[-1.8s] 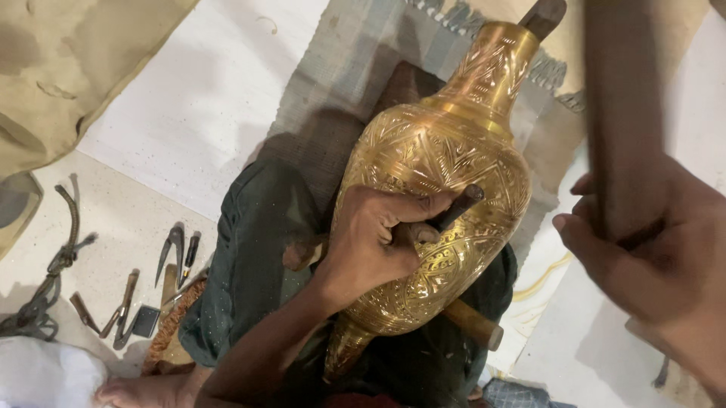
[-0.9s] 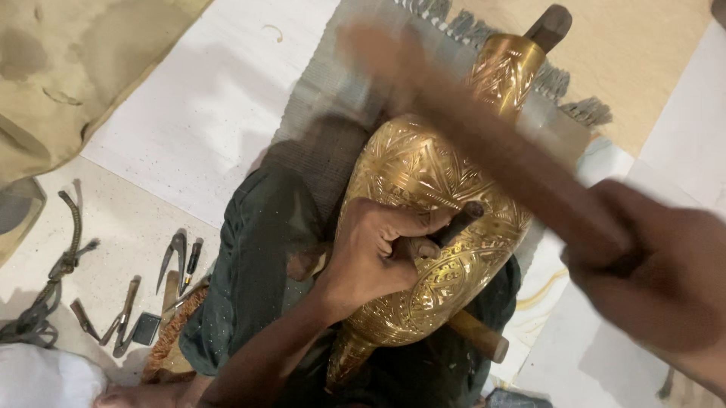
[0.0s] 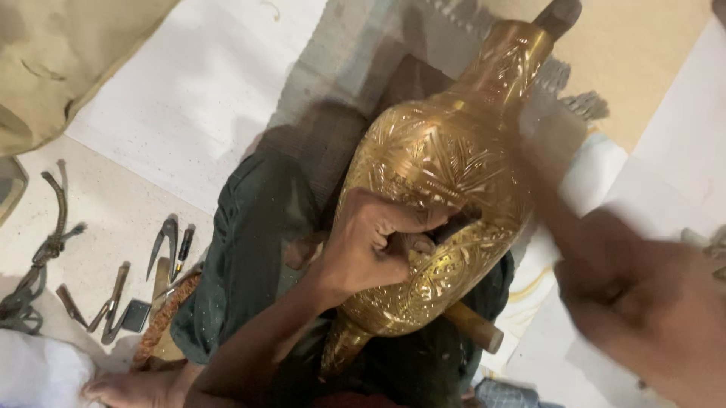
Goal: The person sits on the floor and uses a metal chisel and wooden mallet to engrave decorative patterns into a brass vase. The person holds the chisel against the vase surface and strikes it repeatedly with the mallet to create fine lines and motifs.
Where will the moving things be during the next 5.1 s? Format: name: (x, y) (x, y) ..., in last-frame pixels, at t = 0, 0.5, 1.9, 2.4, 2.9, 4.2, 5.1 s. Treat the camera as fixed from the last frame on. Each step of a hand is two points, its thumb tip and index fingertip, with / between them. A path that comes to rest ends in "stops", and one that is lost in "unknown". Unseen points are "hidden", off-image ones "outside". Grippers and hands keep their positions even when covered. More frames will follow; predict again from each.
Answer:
dark metal chisel: (456, 223) (447, 229) (461, 243) (475, 253) (491, 265) (532, 217) (528, 260)
wooden stick mallet: (544, 198) (485, 193) (617, 204) (553, 229) (593, 252) (573, 347) (676, 380)
left hand: (412, 243)/(446, 215) (415, 240)/(443, 216) (414, 254)/(451, 227) (443, 246)/(469, 231) (429, 268)/(478, 265) (493, 223)/(530, 214) (483, 239)/(468, 248)
right hand: (564, 284)/(568, 253) (558, 288)/(570, 266) (571, 301)/(579, 278) (572, 312)/(593, 322) (583, 361)/(606, 381) (453, 393)/(468, 389) (541, 377)/(563, 375)

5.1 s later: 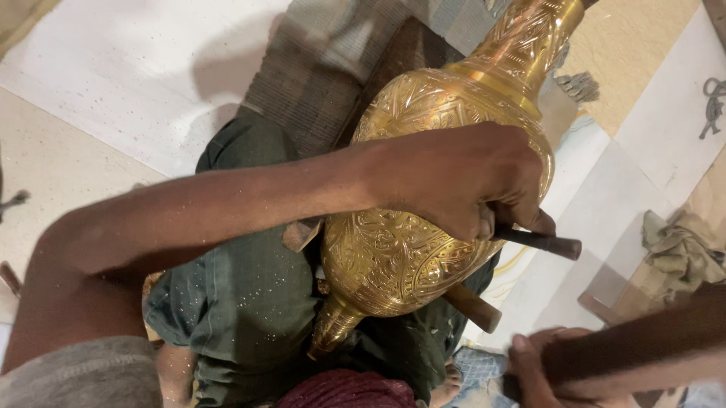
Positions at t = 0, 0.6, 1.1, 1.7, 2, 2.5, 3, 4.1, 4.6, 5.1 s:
dark metal chisel: (538, 241) (532, 249) (528, 259) (518, 266) (515, 268) (510, 271) (512, 270) (512, 266) (516, 256) (510, 240)
wooden stick mallet: (641, 349) (633, 332) (610, 381) (612, 377) (615, 370) (615, 300) (623, 315) (627, 375) (599, 382) (620, 373)
left hand: (490, 219)/(476, 228) (493, 225)/(479, 232) (493, 234)/(477, 223) (488, 242)/(508, 256) (492, 244)/(471, 231) (484, 255)/(477, 244) (479, 243)/(469, 233) (476, 235)/(456, 219) (475, 227)/(466, 233) (483, 225)/(465, 233)
right hand: (520, 348)/(540, 345) (510, 340)/(525, 342) (497, 341)/(506, 349) (478, 346)/(485, 358) (478, 347)/(481, 358) (491, 342)/(504, 337) (495, 340)/(495, 350) (498, 347)/(505, 348) (517, 352)/(518, 362) (529, 325)/(533, 342)

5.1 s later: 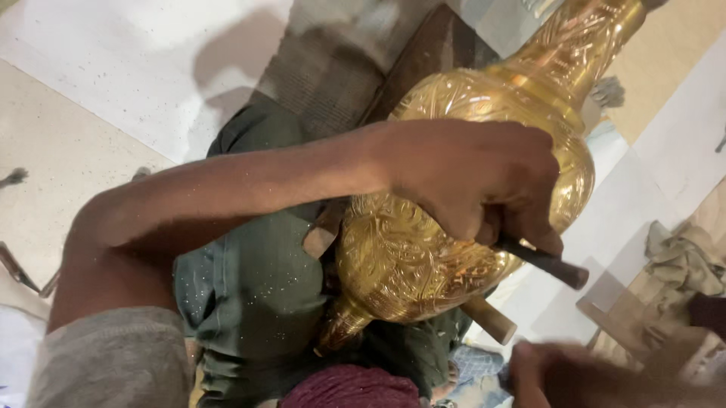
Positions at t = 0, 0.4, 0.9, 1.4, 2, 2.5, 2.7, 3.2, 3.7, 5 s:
dark metal chisel: (542, 261) (540, 250) (528, 230) (614, 183) (577, 264) (547, 283) (541, 285) (537, 293) (532, 283) (536, 289)
wooden stick mallet: (624, 388) (646, 378) (669, 367) (624, 296) (565, 313) (560, 313) (555, 374) (553, 344) (557, 340) (537, 387)
left hand: (514, 242)/(494, 249) (481, 220)/(477, 233) (471, 210)/(509, 223) (558, 208)/(603, 175) (553, 242)/(541, 230) (525, 273)/(518, 258) (513, 266)/(516, 261) (515, 266)/(509, 259) (503, 246)/(511, 263) (508, 259)/(503, 264)
right hand: (536, 334)/(538, 349) (560, 343)/(562, 355) (571, 321)/(587, 341) (495, 347)/(516, 334) (432, 355)/(461, 340) (421, 348)/(452, 337) (415, 355)/(424, 365) (426, 346)/(430, 357) (423, 340)/(430, 336) (431, 337)/(428, 347)

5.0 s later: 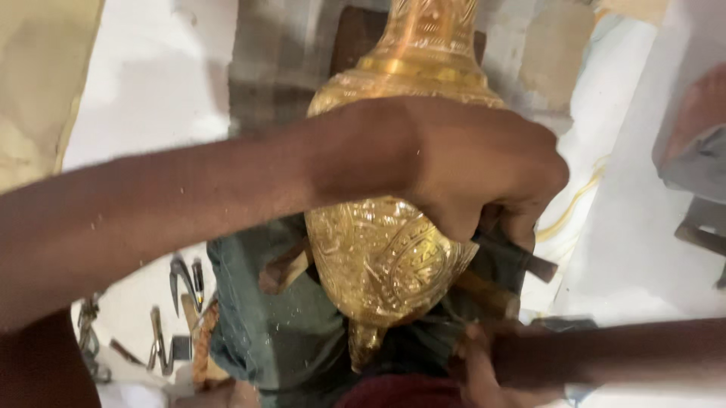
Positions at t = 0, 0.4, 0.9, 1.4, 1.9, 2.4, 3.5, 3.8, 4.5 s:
dark metal chisel: (516, 255) (515, 259) (511, 256) (508, 251) (503, 245) (500, 244) (499, 234) (501, 229) (502, 220)
wooden stick mallet: (618, 354) (613, 362) (610, 360) (583, 294) (600, 231) (619, 260) (609, 203) (639, 230) (650, 237)
left hand: (478, 231)/(468, 240) (495, 243)/(495, 244) (478, 242)/(491, 230) (466, 220)/(454, 220) (461, 205)/(462, 196) (472, 214)/(467, 205) (454, 206)/(464, 198) (455, 199)/(462, 197) (450, 200)/(463, 200)
right hand: (477, 326)/(479, 336) (483, 328)/(487, 339) (466, 331)/(482, 330) (460, 328)/(480, 331) (478, 329)/(489, 326) (469, 324)/(483, 320) (485, 325)/(508, 308) (499, 313)/(520, 311) (517, 304)/(531, 309)

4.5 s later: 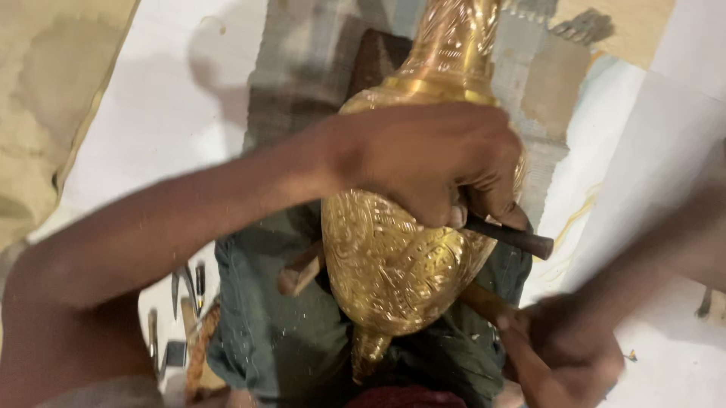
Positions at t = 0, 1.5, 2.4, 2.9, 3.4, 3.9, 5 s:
dark metal chisel: (508, 235) (508, 208) (497, 191) (495, 175) (488, 168) (522, 168) (520, 271)
wooden stick mallet: (641, 261) (686, 268) (702, 288) (713, 195) (649, 167) outside outside
left hand: (459, 214)/(472, 214) (445, 187)/(500, 198) (437, 199)/(476, 193) (440, 197)/(473, 183) (431, 192)/(465, 163) (482, 187)/(521, 169) (510, 221)/(488, 197)
right hand: (514, 321)/(527, 326) (558, 304)/(584, 308) (627, 262)/(665, 263) (605, 226)/(626, 238) (604, 272)/(602, 246) (580, 316)/(593, 307) (541, 342)/(554, 342)

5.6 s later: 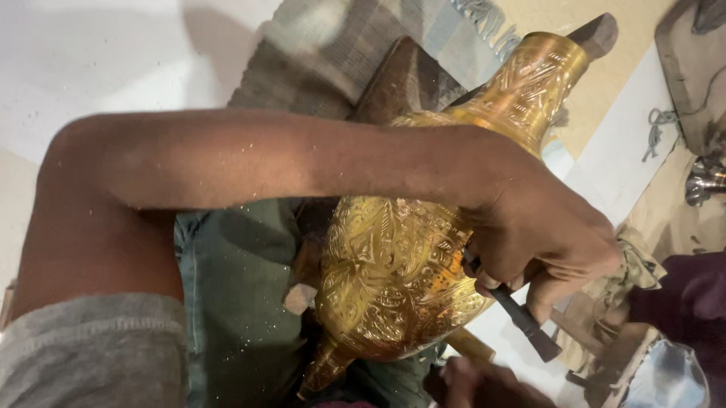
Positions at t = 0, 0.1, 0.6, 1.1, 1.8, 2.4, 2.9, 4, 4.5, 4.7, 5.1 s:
dark metal chisel: (520, 316) (522, 314) (523, 311) (524, 310) (530, 296) (537, 284) (539, 263) (522, 219) (529, 226) (528, 224) (518, 208)
wooden stick mallet: (594, 388) (588, 388) hidden hidden (611, 330) (602, 380) (625, 362) (664, 314) (669, 300) (675, 314) (675, 271)
left hand: (507, 276)/(501, 251) (503, 273)/(503, 243) (511, 285)/(532, 258) (505, 271)/(515, 252) (501, 264)/(483, 233) (515, 265)/(477, 247) (494, 246)/(525, 261) (468, 218)/(488, 226) (487, 219)/(503, 224) (483, 220)/(488, 230) (466, 220)/(485, 226)
right hand: (457, 359)/(471, 353) (461, 361)/(476, 355) (465, 358)/(475, 354) (482, 358)/(487, 363) (493, 359)/(488, 380) (511, 345)/(515, 354) (546, 322)/(554, 334) (598, 298)/(603, 305) (610, 297)/(614, 310) (605, 286)/(612, 301) (610, 267)/(619, 281)

